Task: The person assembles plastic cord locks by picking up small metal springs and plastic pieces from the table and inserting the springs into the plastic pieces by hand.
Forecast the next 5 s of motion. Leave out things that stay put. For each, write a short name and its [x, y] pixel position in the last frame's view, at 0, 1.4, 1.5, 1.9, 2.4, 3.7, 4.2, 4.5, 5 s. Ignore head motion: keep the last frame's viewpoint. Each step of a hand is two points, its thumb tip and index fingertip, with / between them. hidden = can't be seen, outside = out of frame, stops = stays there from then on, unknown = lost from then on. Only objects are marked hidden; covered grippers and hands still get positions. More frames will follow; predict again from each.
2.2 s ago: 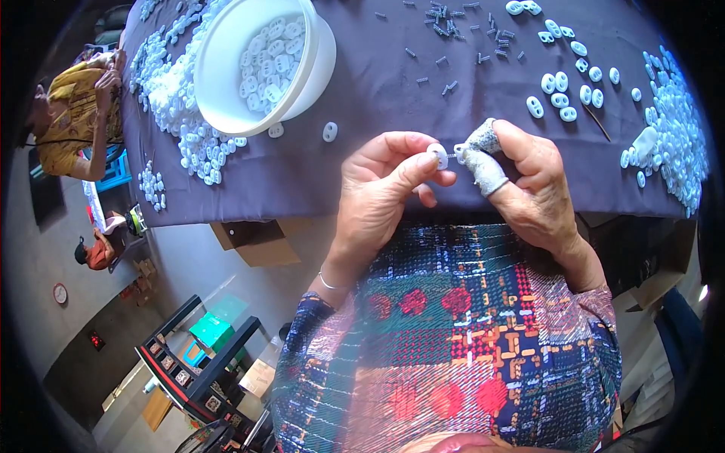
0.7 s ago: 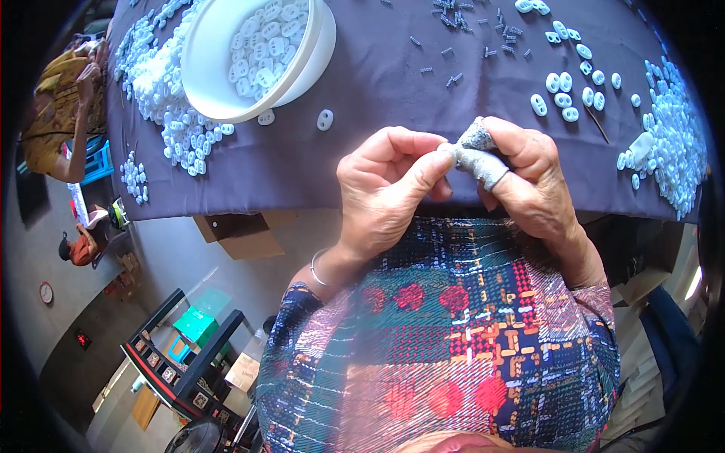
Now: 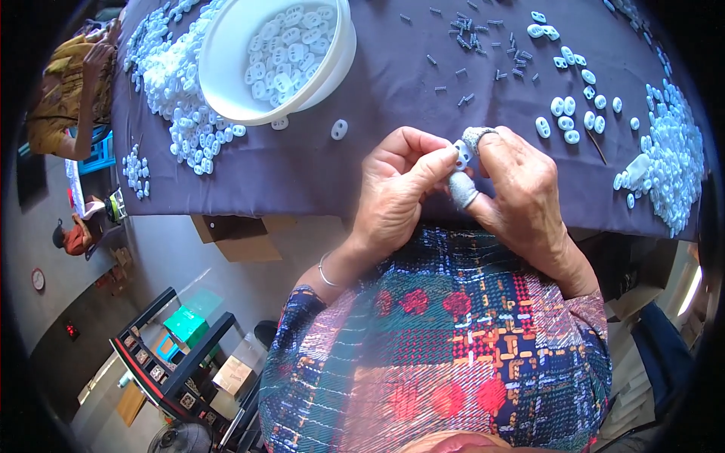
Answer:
white oval two-hole cord lock housing: [461, 153] [453, 153] [451, 153] [453, 152] [450, 150] [458, 166] [456, 171] [455, 173] [449, 177]
small white plastic plunger with metal spring: [466, 149] hidden hidden hidden hidden [464, 156] [463, 164] [463, 168] [471, 169]
right hand: [462, 174]/[476, 155] [455, 174]/[467, 163] [453, 173]/[467, 163] [456, 172]/[468, 160] [455, 170]/[470, 164] [472, 168]/[467, 161] [471, 172]/[473, 170] [471, 174]/[471, 171] [481, 174]/[480, 174]

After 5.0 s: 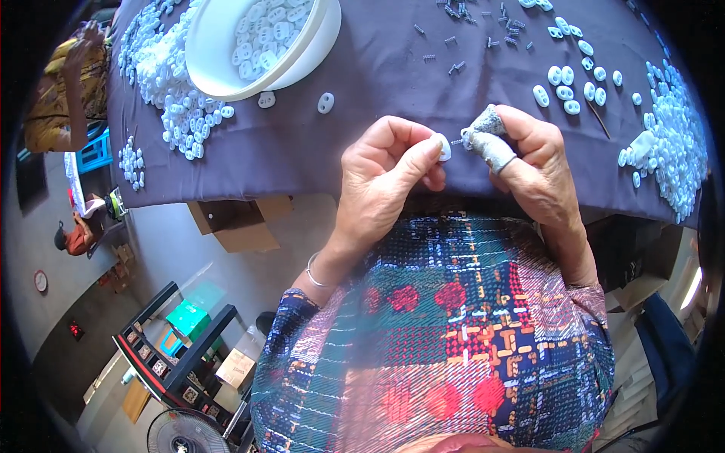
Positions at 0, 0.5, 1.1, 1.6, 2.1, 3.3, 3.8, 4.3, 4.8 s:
small white plastic plunger with metal spring: [466, 139] [463, 140] [458, 141] [462, 141] [459, 146] [453, 148] [451, 146] [447, 130] [449, 138]
right hand: [476, 144]/[476, 145] [474, 145]/[474, 147] [468, 147]/[467, 146] [473, 150]/[473, 147] [469, 154]/[467, 153] [464, 153]/[461, 149] [461, 152]/[455, 151] [448, 159]/[451, 122] [453, 164]/[460, 141]

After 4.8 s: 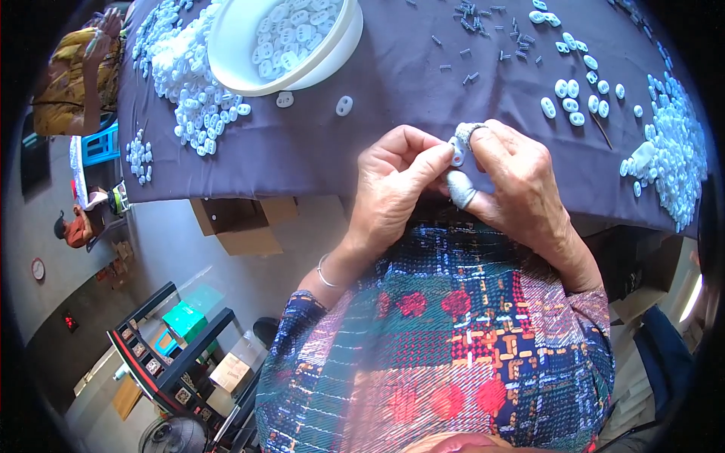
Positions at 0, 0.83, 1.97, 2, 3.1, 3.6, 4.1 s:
left hand: [445, 145]/[446, 148] [456, 146]/[453, 150] [452, 154]/[456, 160] [454, 156]/[456, 161] [455, 151]/[456, 157] stops

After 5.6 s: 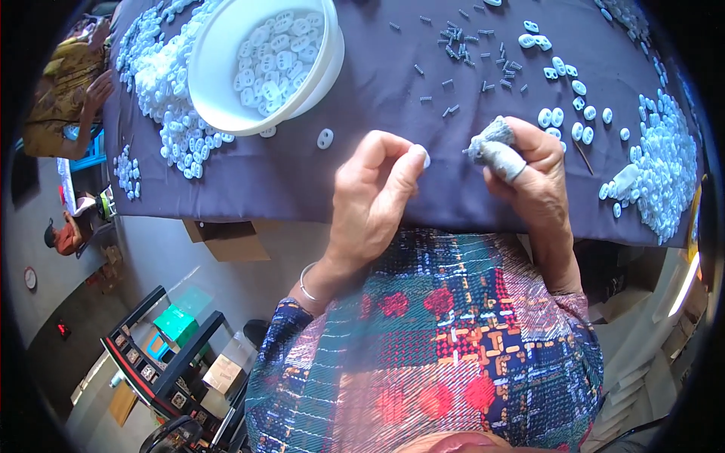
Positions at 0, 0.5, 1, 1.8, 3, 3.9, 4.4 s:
white oval two-hole cord lock housing: [421, 157] [405, 122] stops
small white plastic plunger with metal spring: [471, 151] [462, 152] [454, 182] [572, 148] [454, 165] [446, 165] [443, 166]
white oval two-hole cord lock housing: [530, 137] [530, 137] [530, 137] [526, 139] [436, 171] stops
left hand: [423, 155]/[418, 160] [422, 145]/[416, 138] [440, 186]/[435, 182] [513, 147]/[517, 129] [432, 173]/[429, 160] stops
right hand: [481, 150]/[475, 152] [475, 150]/[470, 154] [461, 187]/[460, 186] [589, 165]/[581, 144] [465, 177]/[467, 171] stops

